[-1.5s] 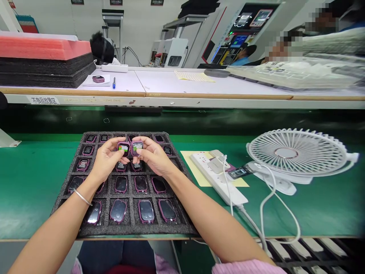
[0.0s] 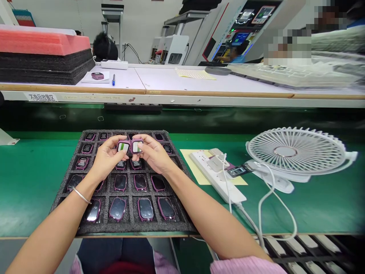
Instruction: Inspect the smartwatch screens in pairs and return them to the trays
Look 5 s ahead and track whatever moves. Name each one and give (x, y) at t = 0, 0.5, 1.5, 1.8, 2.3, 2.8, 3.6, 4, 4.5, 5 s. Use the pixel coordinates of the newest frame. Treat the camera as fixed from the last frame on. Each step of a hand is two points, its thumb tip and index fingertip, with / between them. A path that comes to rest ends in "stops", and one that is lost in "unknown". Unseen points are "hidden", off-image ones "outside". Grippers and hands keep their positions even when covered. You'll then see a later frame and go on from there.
purple smartwatch: (123, 147) (122, 149) (123, 147) (122, 149) (122, 148) (122, 143) (125, 146) (119, 145) (118, 147) (156, 160)
purple smartwatch: (137, 147) (137, 148) (137, 147) (138, 148) (136, 148) (134, 145) (138, 146) (135, 145) (137, 141) (174, 152)
left hand: (128, 151)/(126, 138) (128, 147)/(125, 141) (129, 153)/(124, 138) (130, 149)/(125, 145) (124, 141)/(123, 140) (124, 148)/(123, 132) (123, 150)/(126, 134) (125, 148)/(121, 135) (128, 153)/(122, 139) (156, 168)/(157, 155)
right hand: (136, 145)/(133, 139) (135, 146)/(133, 141) (131, 153)/(133, 139) (133, 147)/(132, 143) (137, 140)/(132, 141) (133, 151)/(131, 136) (137, 153)/(135, 139) (137, 143)/(132, 136) (140, 145)/(136, 131) (174, 146)/(171, 143)

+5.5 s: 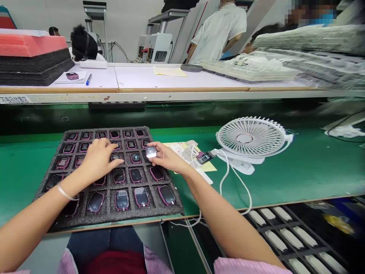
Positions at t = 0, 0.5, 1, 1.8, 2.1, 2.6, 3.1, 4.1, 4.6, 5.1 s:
purple smartwatch: (54, 181) (57, 183) (48, 165) (94, 150) (92, 150) (93, 148) (89, 150) stops
purple smartwatch: (74, 181) (74, 181) (76, 169) (104, 149) (103, 149) (107, 147) (103, 152) (104, 148) stops
left hand: (122, 159)/(117, 147) (62, 183)/(53, 180) (62, 165)/(62, 154) (105, 155)/(100, 142) (101, 156)/(99, 144) (97, 150)/(98, 138) (101, 153)/(97, 142) stops
right hand: (149, 160)/(145, 146) (102, 174)/(100, 169) (79, 174)/(79, 169) (110, 152)/(105, 143) (112, 151)/(105, 142) (113, 147)/(107, 140) (110, 154)/(104, 144) stops

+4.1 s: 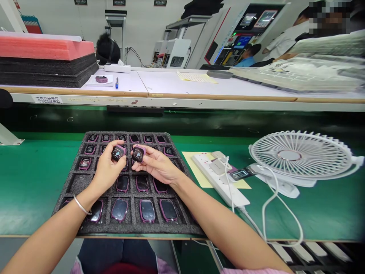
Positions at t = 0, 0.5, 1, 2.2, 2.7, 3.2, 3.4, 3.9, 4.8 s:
purple smartwatch: (118, 153) (120, 153) (120, 154) (121, 155) (124, 154) (128, 157) (128, 158) (128, 157) (130, 161)
left hand: (125, 157)/(123, 143) (126, 158)/(125, 143) (126, 158)/(126, 144) (129, 159)/(127, 145) (129, 154)/(123, 141) (127, 158)/(127, 149) (128, 159)/(127, 149) (128, 161)/(128, 150) (131, 155)/(130, 152)

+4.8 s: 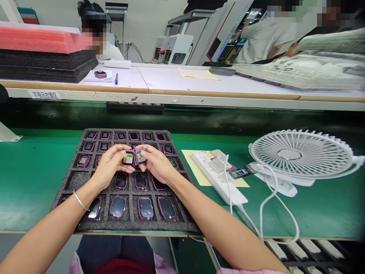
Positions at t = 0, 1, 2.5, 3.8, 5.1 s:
purple smartwatch: (128, 158) (129, 157) (114, 123) (121, 144) (123, 143)
purple smartwatch: (141, 157) (140, 157) (181, 252) (135, 145) (138, 143)
left hand: (129, 152)/(129, 149) (129, 156)/(128, 148) (125, 133)/(115, 111) (123, 142)/(124, 135) (128, 152)/(124, 133)

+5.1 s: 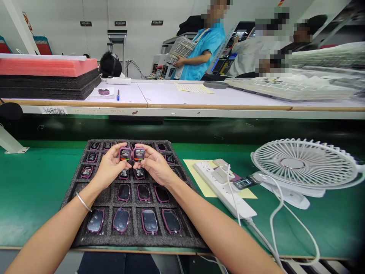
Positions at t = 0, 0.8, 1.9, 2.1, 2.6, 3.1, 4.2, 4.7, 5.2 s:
purple smartwatch: (125, 155) (125, 154) (127, 157) (127, 157) (126, 153) (125, 120) (129, 125) (124, 157) (125, 160)
purple smartwatch: (139, 155) (139, 154) (140, 157) (140, 157) (139, 153) (145, 119) (153, 124) (137, 156) (137, 161)
left hand: (130, 163)/(126, 145) (130, 163)/(127, 144) (127, 159)/(128, 147) (126, 159)/(129, 147) (124, 157)/(127, 142) (127, 129)/(127, 100) (139, 135)/(132, 101) (130, 160)/(126, 145) (128, 163)/(127, 149)
right hand: (140, 163)/(136, 146) (140, 163)/(135, 146) (137, 160)/(136, 149) (137, 161)/(136, 149) (140, 159)/(136, 146) (147, 131)/(141, 107) (154, 139)/(147, 109) (137, 161)/(132, 149) (137, 165)/(134, 153)

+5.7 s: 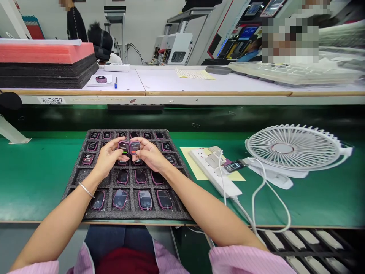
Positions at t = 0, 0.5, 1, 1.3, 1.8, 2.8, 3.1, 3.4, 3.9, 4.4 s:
purple smartwatch: (124, 148) (122, 148) (122, 146) (124, 148) (124, 148) (85, 171) (84, 176) stops
purple smartwatch: (135, 148) (135, 147) (136, 146) (137, 146) (141, 147) (113, 171) (101, 177) stops
purple smartwatch: (123, 177) (123, 177) (123, 177) (123, 177) (123, 177) hidden hidden (122, 177) (124, 158) (113, 146)
purple smartwatch: (141, 176) (141, 176) (141, 176) (141, 176) (141, 176) (141, 176) (141, 176) (139, 177) (140, 178) (127, 148)
left hand: (125, 151)/(125, 138) (124, 148)/(123, 137) (122, 147)/(122, 136) (122, 146)/(123, 138) (122, 146)/(124, 137) (88, 178)/(89, 165) (86, 180)/(89, 162) (121, 177)/(116, 177) (127, 161)/(123, 158) (119, 150)/(116, 144)
right hand: (135, 154)/(131, 141) (137, 153)/(132, 141) (137, 153)/(133, 139) (138, 153)/(134, 140) (141, 141)/(139, 139) (110, 180)/(107, 167) (99, 185)/(98, 168) (133, 175)/(138, 172) (138, 183)/(137, 175) (125, 144)/(125, 142)

